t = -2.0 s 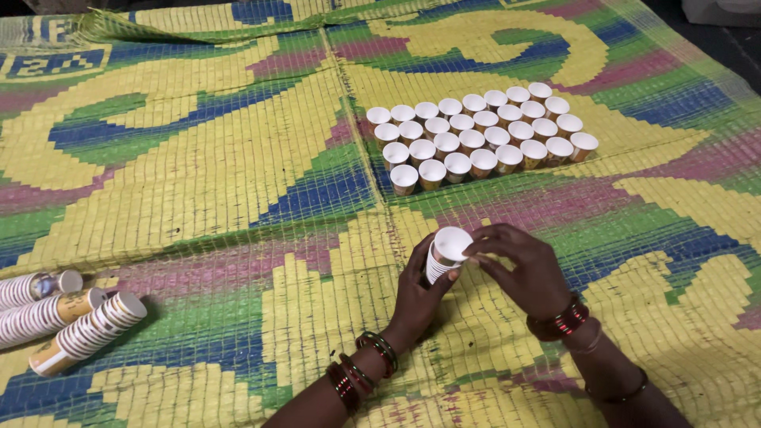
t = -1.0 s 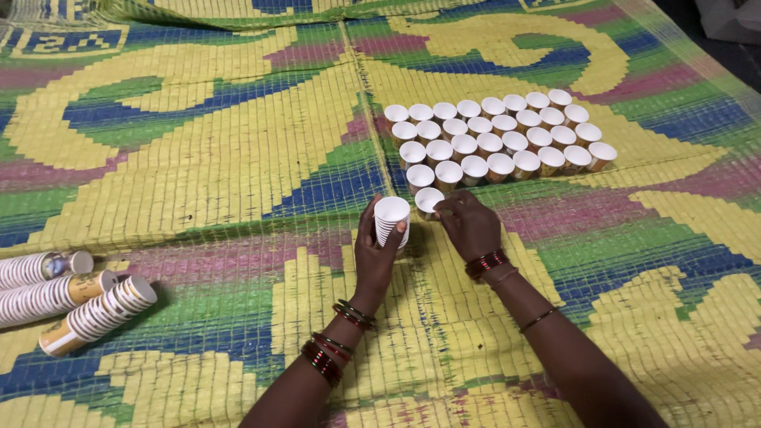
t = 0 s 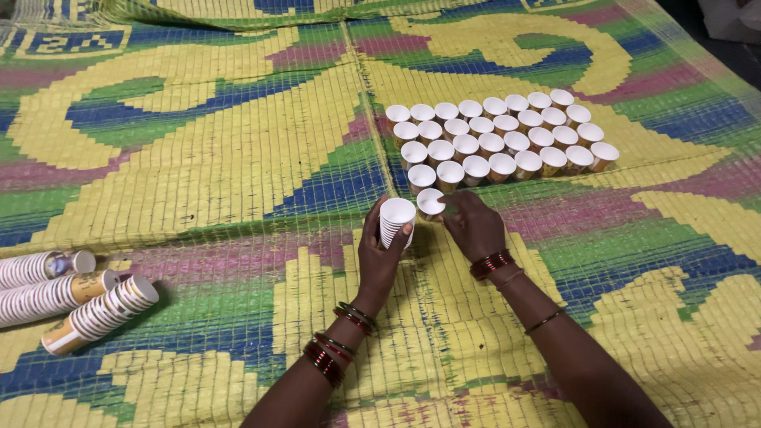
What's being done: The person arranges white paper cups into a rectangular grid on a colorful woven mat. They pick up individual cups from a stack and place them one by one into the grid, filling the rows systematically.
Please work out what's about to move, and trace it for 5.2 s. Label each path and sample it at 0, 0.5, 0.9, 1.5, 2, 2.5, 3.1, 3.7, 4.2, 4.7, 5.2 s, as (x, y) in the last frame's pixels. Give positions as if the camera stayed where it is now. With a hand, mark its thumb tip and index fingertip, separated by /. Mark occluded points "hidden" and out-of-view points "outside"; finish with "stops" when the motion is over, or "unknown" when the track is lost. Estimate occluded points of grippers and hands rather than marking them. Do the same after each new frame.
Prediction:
short stack of paper cups: (397, 220) (399, 221) (399, 222) (411, 227) (412, 235) stops
white paper cup: hidden hidden hidden (415, 220) (429, 211) (475, 189) (463, 198) stops
white paper cup: hidden hidden hidden hidden hidden hidden hidden hidden (417, 224) (420, 226) (498, 173)
left hand: (410, 228)/(385, 197) (412, 229)/(387, 197) (412, 229)/(388, 198) (426, 237)/(404, 203) (431, 243)/(410, 206) (430, 242)/(408, 205) (430, 242)/(409, 205) (430, 241)/(409, 205) (430, 241)/(407, 209) stops
right hand: (441, 219)/(442, 201) (439, 217)/(440, 207) (439, 222)/(440, 204) (439, 237)/(432, 220) (450, 228)/(446, 218) (484, 200)/(485, 192) (471, 210)/(471, 204) (474, 209)/(470, 203) (443, 236)/(436, 218) (440, 240)/(436, 231) (510, 190)/(512, 181)

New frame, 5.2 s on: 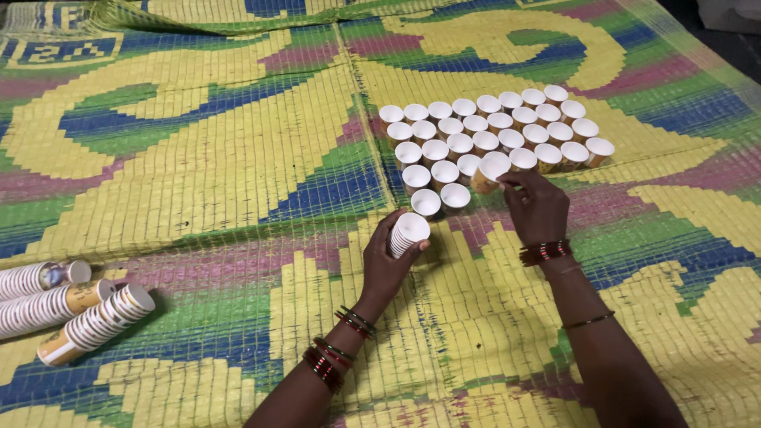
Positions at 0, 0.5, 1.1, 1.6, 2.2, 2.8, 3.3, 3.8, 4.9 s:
white paper cup: (491, 170) (482, 191) stops
white paper cup: hidden hidden hidden hidden (418, 225) (527, 174) (513, 188) stops
right hand: (503, 187)/(505, 178) (493, 202)/(495, 196) (492, 204)/(492, 196) (472, 207)/(470, 199) (438, 238)/(435, 228) (539, 182)/(541, 177) (522, 198)/(521, 193) (519, 199)/(519, 193) (442, 241)/(431, 228)

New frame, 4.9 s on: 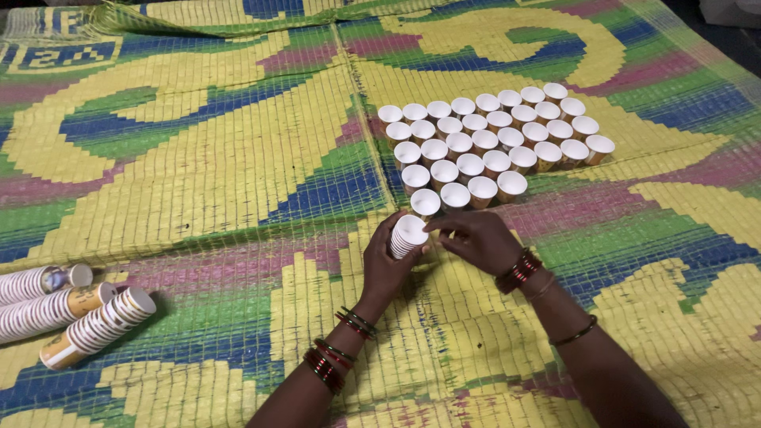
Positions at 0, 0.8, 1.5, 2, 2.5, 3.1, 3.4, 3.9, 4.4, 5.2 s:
white paper cup: (413, 229) (414, 231) (502, 160) (546, 175) (536, 182) stops
white paper cup: hidden hidden hidden hidden hidden hidden hidden hidden (412, 233) (480, 184)
right hand: (441, 240)/(429, 226) (431, 246)/(426, 239) (520, 177)/(520, 166) (557, 185)/(558, 178) (543, 194)/(542, 188) (543, 192)/(543, 187) (544, 191)/(544, 182) (471, 215)/(465, 203) (426, 254)/(421, 241) (500, 190)/(497, 189)

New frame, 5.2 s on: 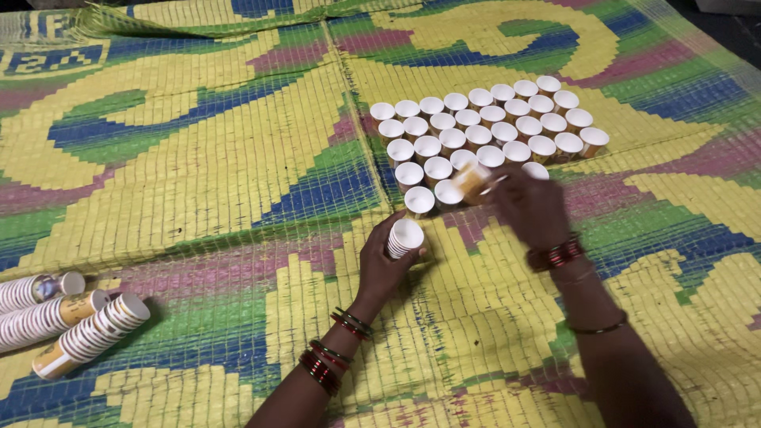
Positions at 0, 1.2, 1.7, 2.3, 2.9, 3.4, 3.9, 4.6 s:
white paper cup: (473, 181) (559, 169) stops
white paper cup: hidden hidden hidden (408, 233) (409, 231) (523, 137) (600, 164) (587, 169)
right hand: (494, 186)/(492, 185) (567, 180)/(565, 178) (570, 178)/(571, 170) (433, 241)/(425, 230) (429, 243)/(422, 236) (543, 165)/(543, 154) (613, 175)/(610, 172) (603, 174)/(597, 170)

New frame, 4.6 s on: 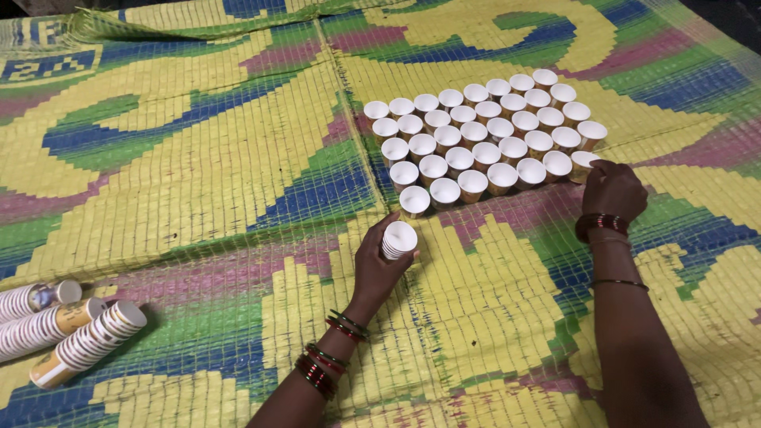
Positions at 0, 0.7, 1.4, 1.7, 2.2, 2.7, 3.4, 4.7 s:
white paper cup: hidden hidden hidden hidden (399, 236) (416, 213) (647, 142) (612, 153)
right hand: (601, 168)/(596, 165) (600, 170)/(592, 169) (594, 170)/(606, 154) (516, 171)/(514, 163) (420, 252)/(411, 242) (441, 223)/(437, 216) (669, 161)/(663, 149) (615, 171)/(616, 162)

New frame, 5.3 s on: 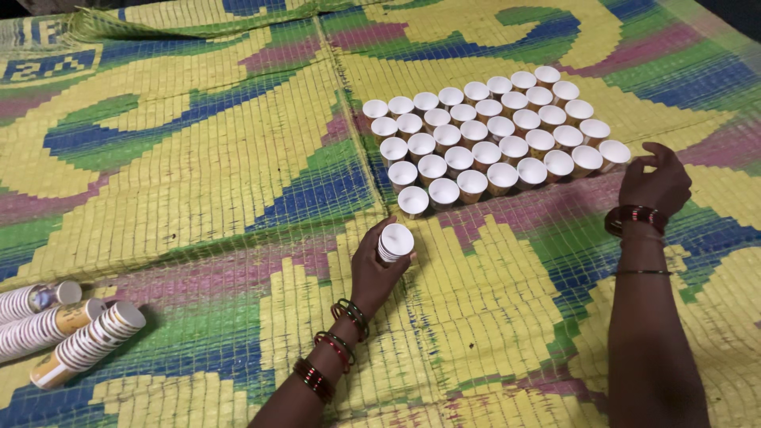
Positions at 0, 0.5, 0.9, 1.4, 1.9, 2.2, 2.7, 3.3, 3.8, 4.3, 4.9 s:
short stack of paper cups: (396, 243) (394, 247) (386, 263) (387, 285) stops
white paper cup: hidden hidden (387, 260) (388, 281) (390, 281) (432, 221) (425, 230) stops
white paper cup: hidden hidden hidden hidden hidden hidden hidden hidden hidden (391, 278) (423, 248)
left hand: (414, 257)/(394, 218) (415, 261)/(391, 223) (405, 275)/(383, 239) (409, 298)/(389, 258) (410, 300)/(390, 257) (413, 300)/(391, 257) stops
right hand: (643, 166)/(647, 148) (518, 182)/(515, 170) (415, 274)/(409, 262) (408, 295)/(401, 283) (411, 293)/(411, 285) (451, 239)/(450, 231) (437, 242)/(437, 235) (435, 244)/(435, 237) (436, 245)/(435, 235) (415, 285)/(407, 270) (449, 250)/(442, 238)

